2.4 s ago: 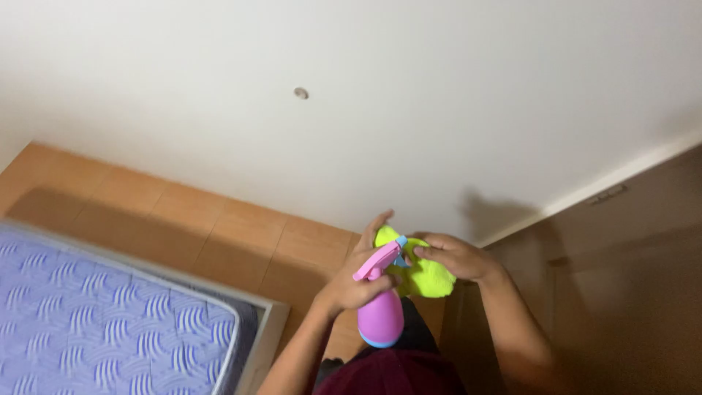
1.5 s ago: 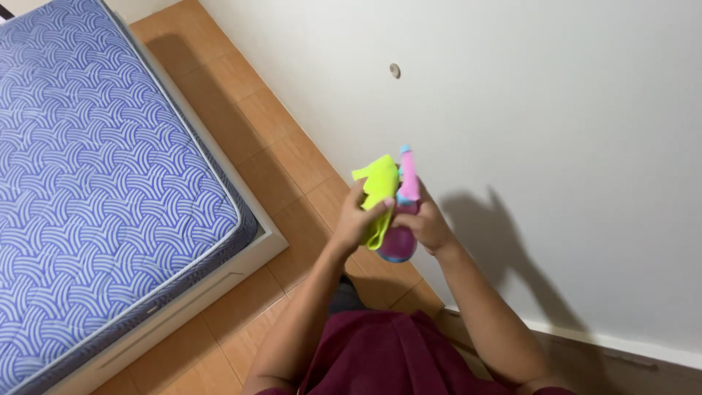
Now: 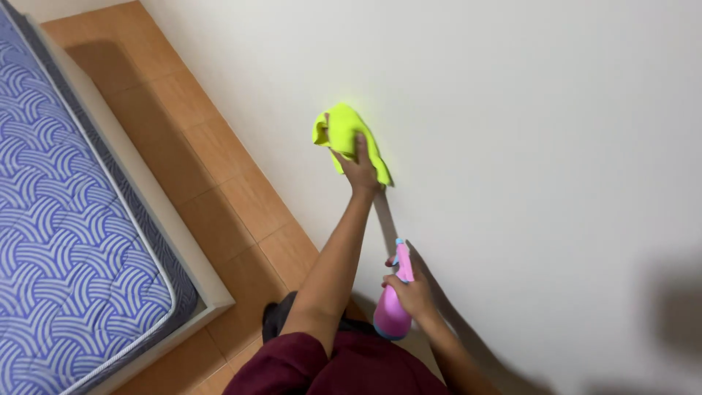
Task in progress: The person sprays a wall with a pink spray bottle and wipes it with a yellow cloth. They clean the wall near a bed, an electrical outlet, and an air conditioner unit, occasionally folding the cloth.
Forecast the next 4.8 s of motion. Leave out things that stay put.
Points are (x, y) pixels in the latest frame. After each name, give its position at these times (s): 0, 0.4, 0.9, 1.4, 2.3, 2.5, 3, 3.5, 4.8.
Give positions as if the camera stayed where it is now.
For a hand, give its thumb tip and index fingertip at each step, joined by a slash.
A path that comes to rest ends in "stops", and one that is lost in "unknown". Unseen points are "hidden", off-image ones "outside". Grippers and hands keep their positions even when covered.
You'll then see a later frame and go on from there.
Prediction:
pink spray bottle: (396, 298) (376, 288) (352, 251) (323, 217) (273, 156) (265, 137) (230, 64) (228, 52) outside
yellow cloth: (349, 138) (334, 127) (287, 106) (312, 24) outside (236, 2) outside (235, 71) (132, 5)
left hand: (366, 133)/(330, 119) (357, 119)/(327, 119) (289, 99)/(288, 99) (338, 41)/(316, 7) outside (245, 7)/outside outside (224, 55)/(239, 73) outside
right hand: (389, 280)/(391, 262) (368, 268)/(367, 244) (347, 231)/(349, 218) (322, 202)/(327, 184) (273, 136)/(277, 119) (262, 118)/(270, 98) (225, 45)/(226, 37) (224, 36)/(232, 25) outside

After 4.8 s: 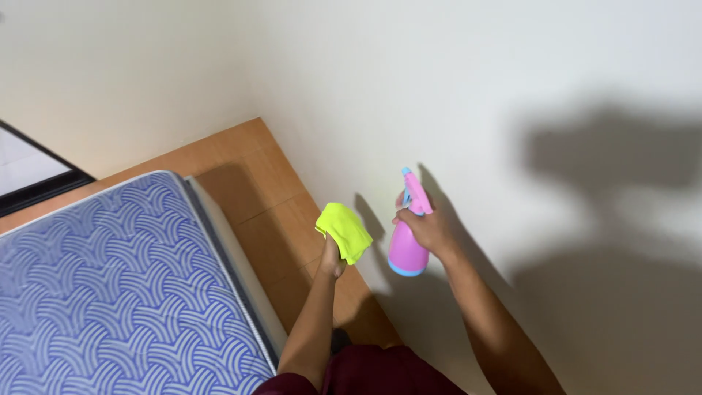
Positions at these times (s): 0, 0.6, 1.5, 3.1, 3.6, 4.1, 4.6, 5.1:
pink spray bottle: (409, 234) (404, 226) (400, 223) hidden hidden hidden outside (270, 20)
yellow cloth: (344, 230) (381, 91) outside outside outside outside outside outside
left hand: (326, 223)/(345, 218) (380, 115)/(376, 97) outside outside outside outside outside outside
right hand: (397, 211)/(398, 204) (401, 207)/(401, 191) (393, 209)/(391, 196) unknown

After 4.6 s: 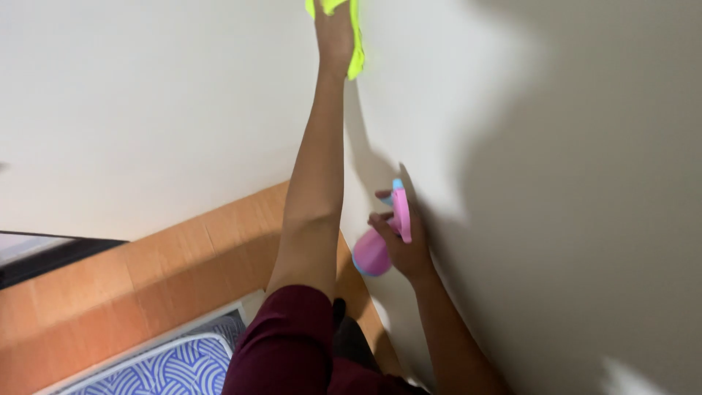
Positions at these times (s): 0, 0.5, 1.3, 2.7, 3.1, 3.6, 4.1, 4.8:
pink spray bottle: (381, 239) (405, 263) outside outside outside outside outside outside
yellow cloth: (344, 22) (365, 108) (398, 314) outside outside outside outside outside
left hand: outside (363, 106)/(365, 101) (384, 305)/(412, 313) outside outside outside outside outside
right hand: (373, 217)/(380, 194) (400, 254)/(405, 227) outside/(434, 379) outside outside outside outside outside

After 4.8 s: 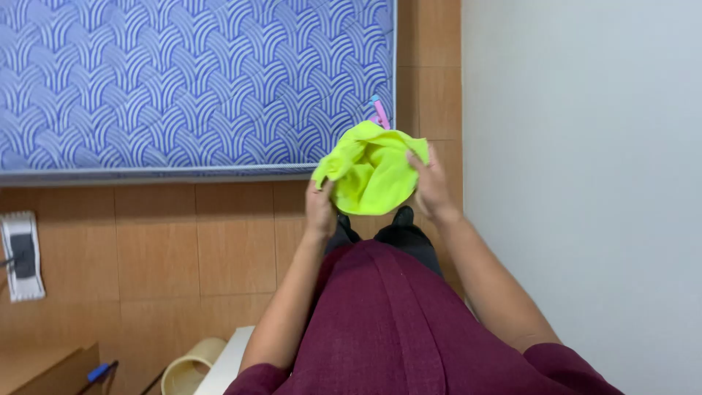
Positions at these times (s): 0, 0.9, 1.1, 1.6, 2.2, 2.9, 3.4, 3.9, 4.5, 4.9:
yellow cloth: (371, 168) (471, 204) (405, 204) (311, 189) (212, 88) (208, 36) (243, 88) (249, 94) (221, 71) (239, 121)
left hand: (337, 181)/(335, 163) (328, 193)/(334, 188) (290, 185)/(299, 175) (181, 190)/(185, 182) (136, 67)/(139, 65) outside (184, 120)/(184, 113) (197, 74)/(192, 75) (111, 70)/(105, 57) (99, 51)/(92, 32)
right hand: (408, 155)/(406, 146) (594, 195)/(585, 179) (538, 198)/(533, 187) (426, 167)/(428, 161) (294, 74)/(305, 68) (304, 3)/outside (304, 119)/(306, 113) (295, 69)/(315, 59) (299, 95)/(311, 77) (357, 200)/(368, 187)

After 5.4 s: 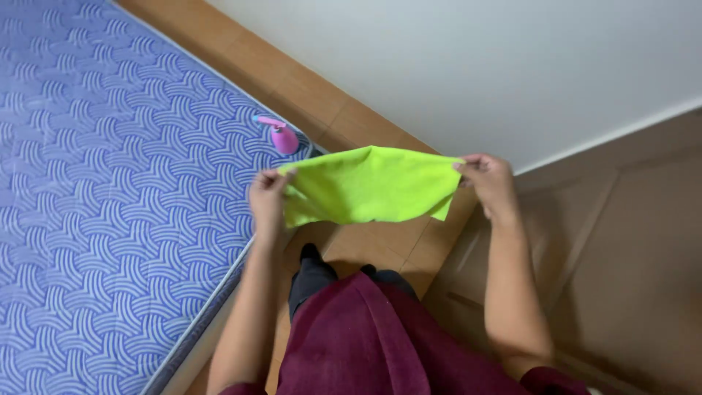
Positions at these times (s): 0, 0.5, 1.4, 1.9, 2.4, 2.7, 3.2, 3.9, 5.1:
yellow cloth: (371, 187) (417, 245) (413, 239) (386, 207) (356, 208) (351, 226) (349, 198) (356, 228) (251, 155)
left hand: (293, 173)/(286, 179) (418, 223)/(419, 216) (411, 220)/(419, 209) (350, 192)/(357, 183) (314, 181)/(322, 172) (289, 191)/(292, 178) (309, 203)/(321, 193) (323, 227)/(333, 222) (265, 180)/(257, 172)
right hand: (457, 166)/(455, 162) (429, 227)/(426, 215) (418, 239)/(427, 214) (415, 227)/(431, 216) (404, 234)/(401, 224) (395, 235)/(408, 220) (382, 181)/(369, 173) (378, 206)/(369, 203) (278, 137)/(255, 127)

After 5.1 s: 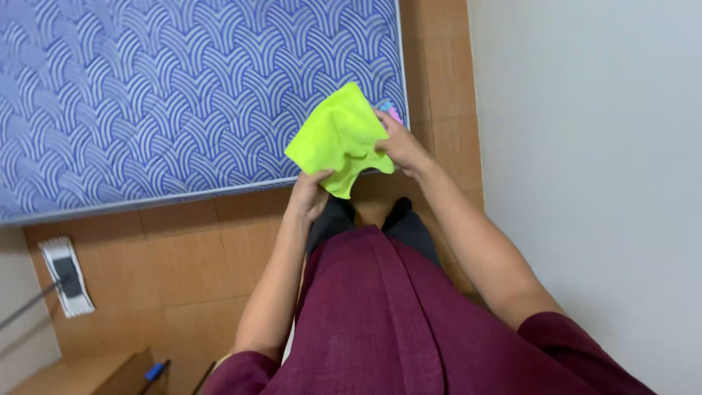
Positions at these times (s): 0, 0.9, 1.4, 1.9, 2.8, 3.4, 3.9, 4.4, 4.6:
pink spray bottle: (392, 113) (392, 113) (392, 113) (392, 113) (487, 134) outside outside outside outside
yellow cloth: (340, 139) (321, 163) (292, 151) (296, 153) (423, 131) (542, 35) outside outside outside
left hand: (330, 173)/(331, 155) (290, 175)/(290, 157) (305, 168)/(298, 143) (277, 155)/(294, 142) (419, 135)/(434, 130) (536, 18)/(558, 18) outside outside outside
right hand: (376, 148)/(367, 118) (339, 140)/(330, 134) (301, 181)/(287, 151) (312, 172)/(307, 160) (508, 124)/(517, 125) outside outside outside outside

